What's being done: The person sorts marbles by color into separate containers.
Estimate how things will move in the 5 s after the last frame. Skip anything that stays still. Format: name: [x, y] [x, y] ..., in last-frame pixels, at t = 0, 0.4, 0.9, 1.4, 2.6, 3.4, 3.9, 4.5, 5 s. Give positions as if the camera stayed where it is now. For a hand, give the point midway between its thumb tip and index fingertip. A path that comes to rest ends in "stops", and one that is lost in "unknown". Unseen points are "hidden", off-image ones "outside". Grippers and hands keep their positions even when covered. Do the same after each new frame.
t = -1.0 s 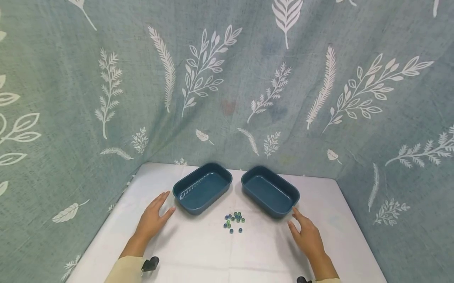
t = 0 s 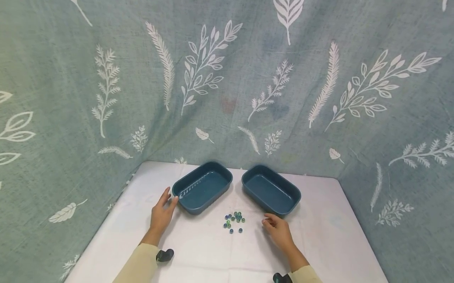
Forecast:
green glass marble: [243, 221] [243, 221] [243, 221] [242, 220] [242, 212] [232, 198] [224, 192] [211, 185] [201, 181]
right hand: [255, 217] [244, 217] [237, 216] [234, 219] [233, 213] [222, 199] [214, 194] [202, 187] [190, 186]

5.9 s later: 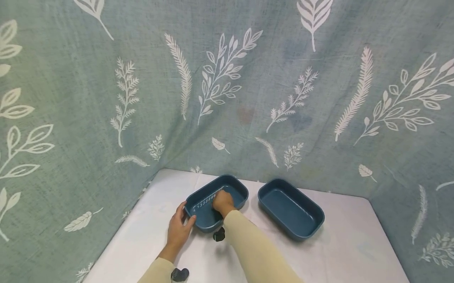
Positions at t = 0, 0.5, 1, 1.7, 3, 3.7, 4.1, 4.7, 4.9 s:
green glass marble: [202, 206] [193, 212] stops
blue glass marble: [255, 251] [255, 251] [255, 251] [255, 251] [256, 250] [258, 245] [258, 235] [248, 216] [244, 211]
right hand: [208, 201] [204, 200] [220, 203] [241, 220] [245, 249] [247, 245] [248, 234] [238, 216] [234, 211]

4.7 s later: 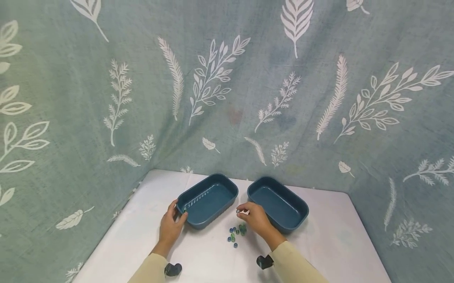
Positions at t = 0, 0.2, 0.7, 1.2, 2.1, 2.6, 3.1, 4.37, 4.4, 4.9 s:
blue glass marble: [238, 211] [234, 207] [223, 200] [216, 199] [203, 202] [202, 205] hidden hidden hidden hidden
right hand: [228, 211] [224, 207] [213, 201] [206, 199] [194, 203] [194, 207] [195, 207] [212, 209] [213, 210] [223, 224]

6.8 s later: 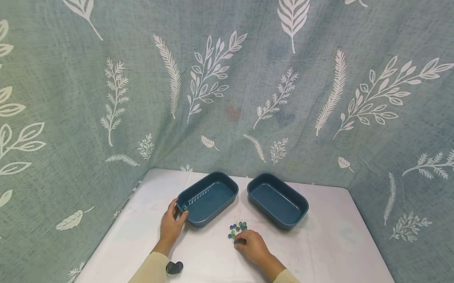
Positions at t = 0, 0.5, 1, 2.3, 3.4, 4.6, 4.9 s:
dark teal glass marble: [236, 241] [237, 241] [236, 230] [216, 201] [208, 197] [206, 203] [202, 203]
right hand: [226, 242] [227, 241] [227, 231] [208, 201] [200, 199] [199, 205] [198, 203]

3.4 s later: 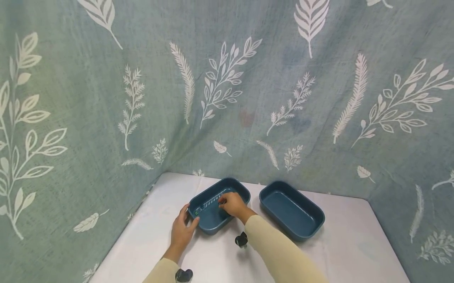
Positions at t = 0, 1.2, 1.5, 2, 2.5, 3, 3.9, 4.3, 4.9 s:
right hand: [211, 204] [210, 211] [209, 208] [221, 205] [234, 218] [243, 228] [248, 235] stops

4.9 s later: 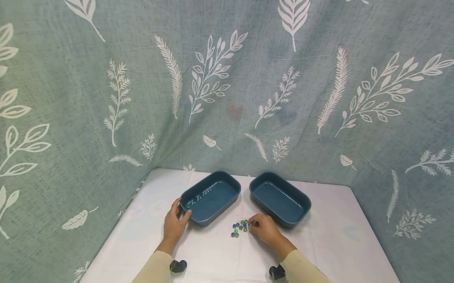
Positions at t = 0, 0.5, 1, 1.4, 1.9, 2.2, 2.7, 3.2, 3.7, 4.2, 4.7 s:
blue-green glass marble: [250, 224] [245, 218] [237, 210] [233, 206] [227, 202] [223, 202] [218, 201] [217, 200] stops
right hand: [240, 225] [235, 217] [227, 210] [224, 206] [218, 203] [214, 201] [209, 201] stops

